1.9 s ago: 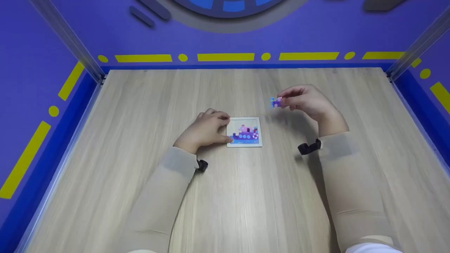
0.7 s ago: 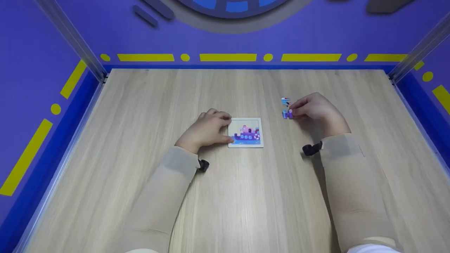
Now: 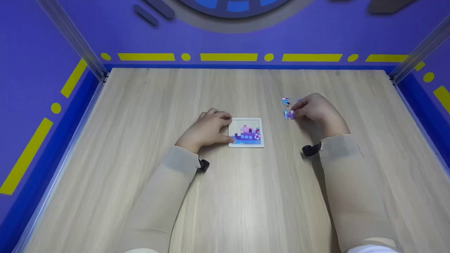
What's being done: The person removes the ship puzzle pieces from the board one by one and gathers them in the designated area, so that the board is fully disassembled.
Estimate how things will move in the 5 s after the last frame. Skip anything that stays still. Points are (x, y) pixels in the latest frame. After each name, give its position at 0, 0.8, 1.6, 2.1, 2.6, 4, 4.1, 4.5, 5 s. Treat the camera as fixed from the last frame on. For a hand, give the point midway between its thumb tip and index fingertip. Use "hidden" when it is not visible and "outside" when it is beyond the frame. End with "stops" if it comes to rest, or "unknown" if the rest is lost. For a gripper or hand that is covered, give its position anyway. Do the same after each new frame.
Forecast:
right hand: (294, 116) (284, 108) (261, 119) (250, 131) stops

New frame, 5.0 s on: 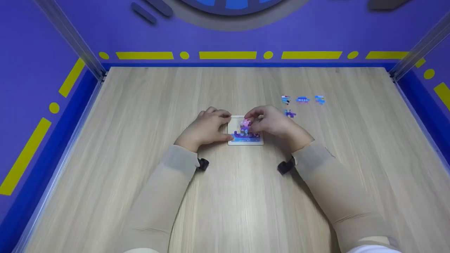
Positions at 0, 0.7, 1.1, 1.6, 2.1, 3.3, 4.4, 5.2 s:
pink character puzzle piece: (245, 125) (253, 113) (272, 106) (307, 97) (308, 104) (307, 113) hidden hidden
right hand: (250, 128) (257, 116) (277, 108) (310, 98) (312, 104) (311, 113) (298, 108) (269, 108)

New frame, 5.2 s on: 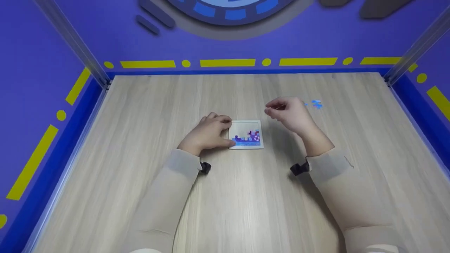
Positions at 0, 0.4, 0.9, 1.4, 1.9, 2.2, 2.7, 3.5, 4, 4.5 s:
purple ship stern puzzle piece: (255, 134) (255, 134) (255, 134) (253, 134) (253, 133) (254, 133) (254, 131) (277, 114) (312, 101) (321, 106)
right hand: (269, 112) (262, 121) (258, 134) (254, 138) (254, 138) (256, 135) (257, 133) (281, 116) (316, 102) (324, 107)

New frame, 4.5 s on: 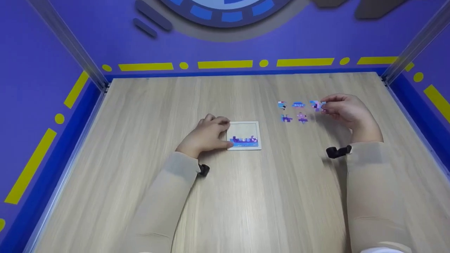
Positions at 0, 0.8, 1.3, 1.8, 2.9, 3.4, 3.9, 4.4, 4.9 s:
purple ship stern puzzle piece: (319, 106) (321, 117) stops
right hand: (321, 107) (324, 117) (324, 117) (324, 118) (281, 107) (258, 118) (243, 132) (241, 141) (240, 144)

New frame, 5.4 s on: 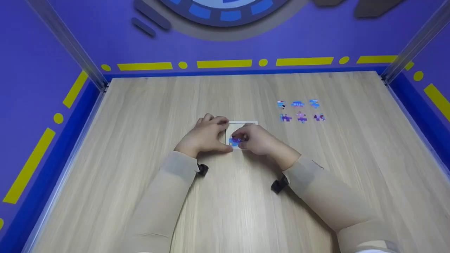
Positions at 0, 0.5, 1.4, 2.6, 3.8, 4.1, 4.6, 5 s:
blue water corner puzzle piece: (234, 142) (234, 142) (234, 142) (234, 141) (257, 129) (274, 120) (287, 116) (291, 117)
right hand: (239, 144) (239, 144) (239, 144) (238, 140) (262, 127) (278, 119) (291, 113) (295, 115)

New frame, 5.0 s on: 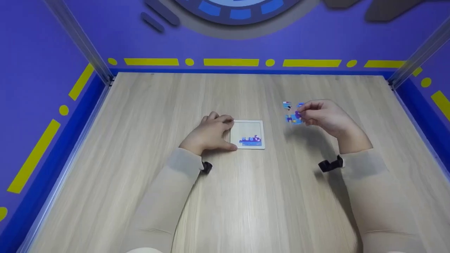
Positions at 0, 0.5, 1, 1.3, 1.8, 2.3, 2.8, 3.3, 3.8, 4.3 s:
blue water corner puzzle piece: (297, 118) (295, 122) (292, 128) stops
right hand: (301, 117) (299, 122) (295, 128) (296, 129) (296, 131) (296, 130) (297, 129) (293, 122) (275, 116) (261, 122)

